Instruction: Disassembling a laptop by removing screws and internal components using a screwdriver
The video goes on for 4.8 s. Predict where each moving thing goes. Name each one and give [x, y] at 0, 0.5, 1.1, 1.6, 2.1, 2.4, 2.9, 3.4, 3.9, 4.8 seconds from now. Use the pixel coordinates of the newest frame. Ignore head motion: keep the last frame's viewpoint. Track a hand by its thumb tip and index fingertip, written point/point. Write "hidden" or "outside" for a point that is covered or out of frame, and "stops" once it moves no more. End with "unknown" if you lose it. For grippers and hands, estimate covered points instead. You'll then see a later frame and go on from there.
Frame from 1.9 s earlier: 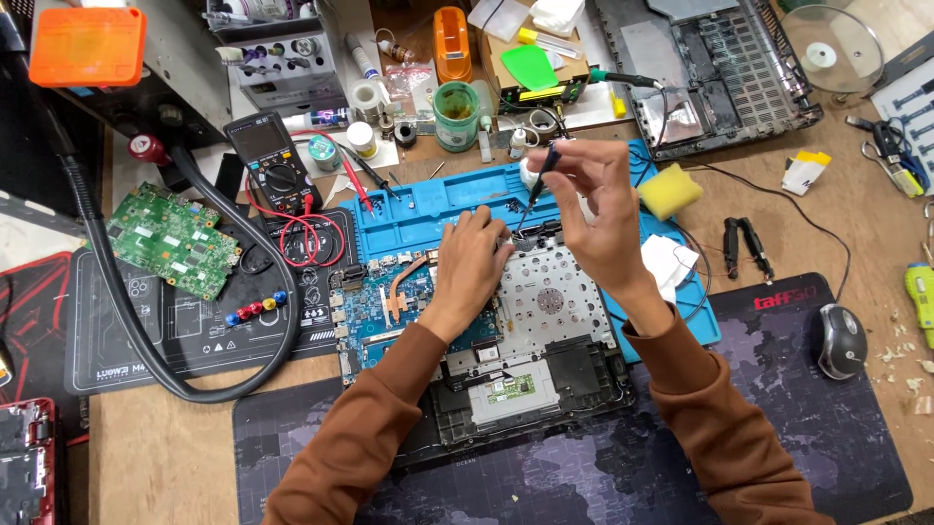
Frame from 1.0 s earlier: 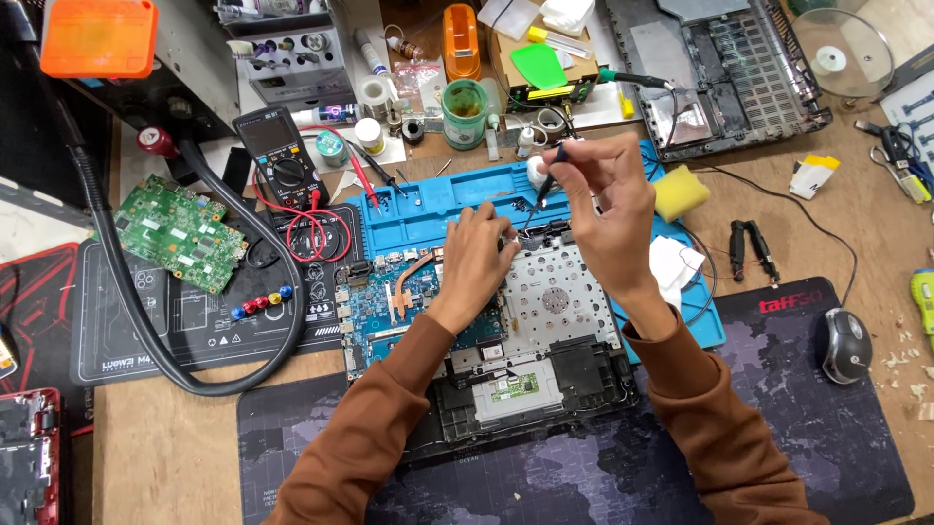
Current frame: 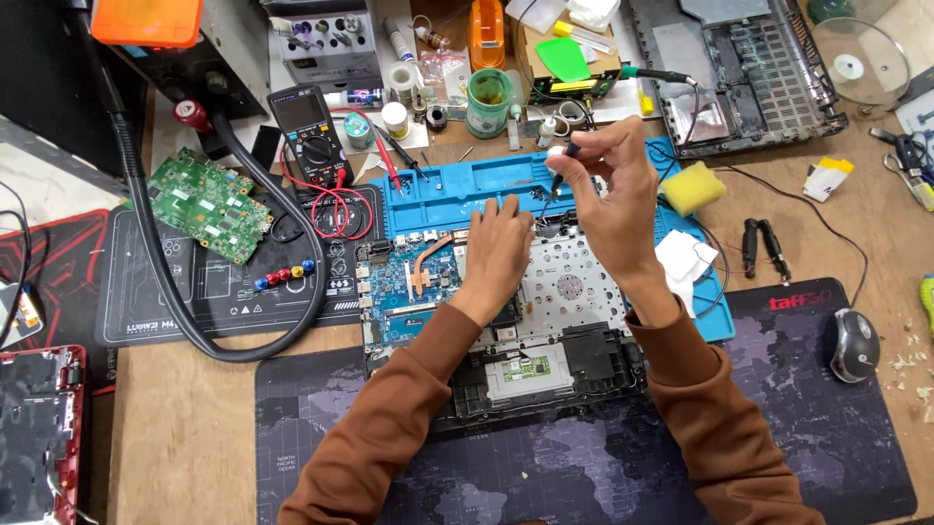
dark blue precision screwdriver: [559, 175] [546, 172] [393, 113] [239, 31] [246, 39] hidden hidden hidden hidden [283, 55]
thin metal blade tool: hidden hidden hidden hidden hidden hidden hidden [418, 98] [509, 191] hidden
left hand: [528, 233]/[527, 228] [522, 244]/[528, 229] [323, 127]/[340, 116] [228, 101]/[241, 84] [242, 102]/[253, 84] [245, 104]/[260, 85] [257, 105]/[275, 88] [297, 102]/[318, 92] [496, 231]/[500, 220] [515, 234]/[520, 231]
right hand: [558, 154]/[579, 138] [540, 167]/[551, 140] [382, 119]/[373, 93] [232, 38]/[220, 26] [243, 50]/[218, 17] [216, 13]/[229, 13] [241, 26]/[251, 32] [364, 76]/[343, 66] [525, 192]/[523, 187] [550, 230]/[551, 222]

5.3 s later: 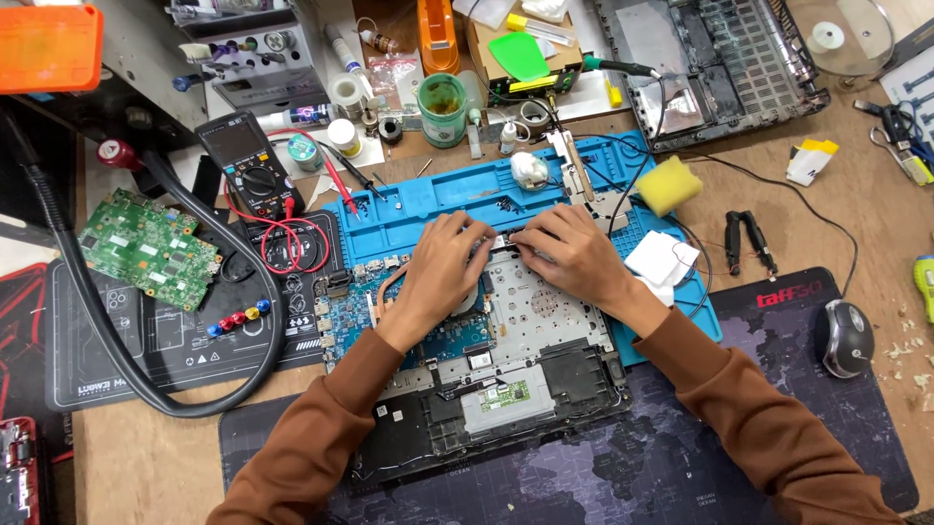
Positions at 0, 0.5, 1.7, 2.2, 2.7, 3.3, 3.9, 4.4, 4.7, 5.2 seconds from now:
left hand: [489, 242]/[494, 239] [495, 230]/[499, 228] [499, 235]/[496, 234] [504, 240]/[497, 233] stops

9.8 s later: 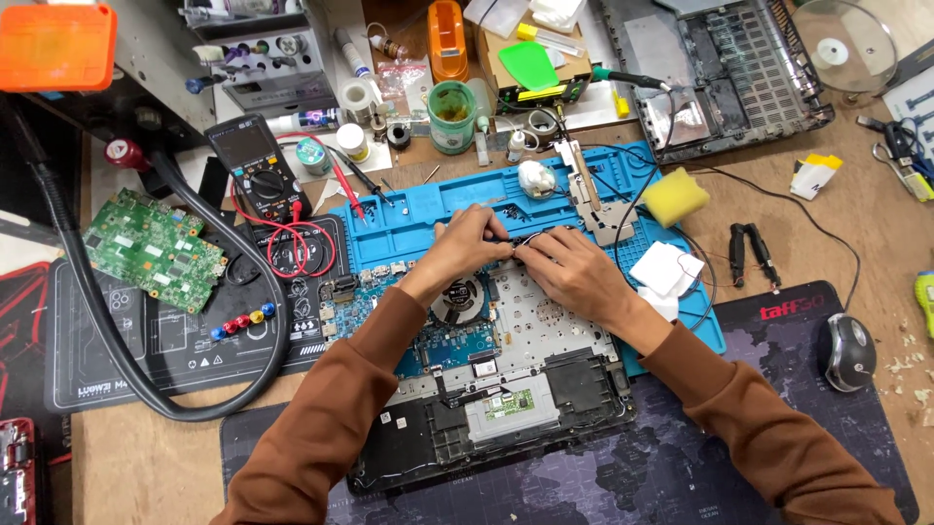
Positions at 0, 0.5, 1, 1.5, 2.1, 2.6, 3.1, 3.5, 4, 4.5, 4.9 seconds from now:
laptop bottom cover: [715, 69] [715, 69] [715, 69] [715, 69] [715, 69] [699, 63] [736, 35] [806, 59] [690, 114] [476, 311] [469, 360]
silver optical drive: hidden hidden hidden hidden [707, 3] [679, 1] outside outside [511, 31] [364, 291] [364, 357]
left hand: [513, 252]/[503, 241] [513, 252]/[502, 240] [517, 252]/[500, 240] [510, 254]/[500, 239] [598, 202]/[593, 189] [649, 188]/[640, 193] [635, 173]/[630, 187] [584, 177]/[588, 196] [284, 146]/[369, 154] [232, 310]/[266, 274] [311, 358]/[296, 321]
right hand: [527, 257]/[520, 253] [524, 256]/[523, 255] [524, 256]/[523, 256] [524, 255]/[523, 254] [759, 137]/[762, 136] [718, 126]/[717, 137] [758, 116]/[760, 121] [845, 161]/[839, 154] [851, 198]/[840, 189] [624, 300]/[610, 301] [608, 317]/[611, 285]

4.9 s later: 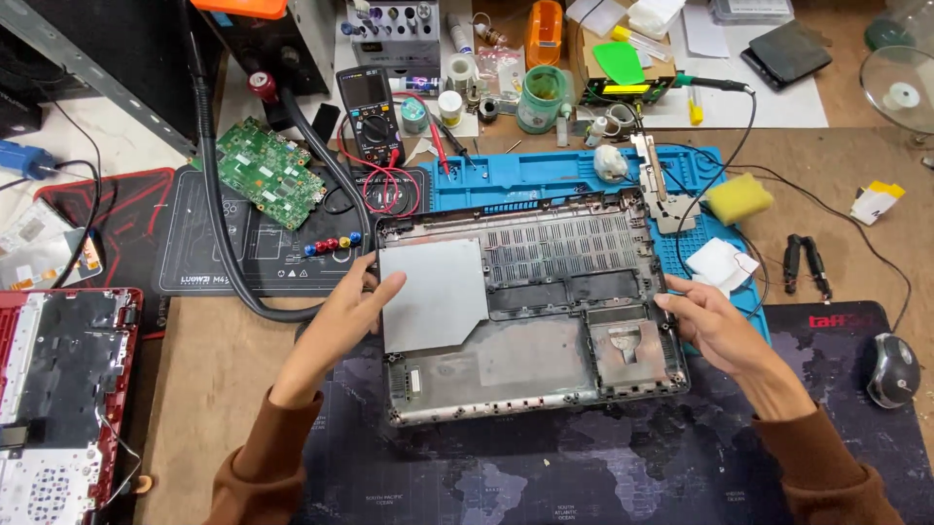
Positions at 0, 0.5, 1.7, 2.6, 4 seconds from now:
silver optical drive: [432, 293] [438, 295] [423, 295] [342, 239] [271, 211]
left hand: [397, 275]/[379, 250] [416, 289]/[380, 246] [393, 303]/[385, 262] [325, 274]/[313, 244] [350, 278]/[376, 253]
right hand: [660, 298]/[663, 276] [661, 297]/[662, 257] [446, 355]/[406, 266] [381, 289]/[362, 260] [415, 301]/[413, 283]

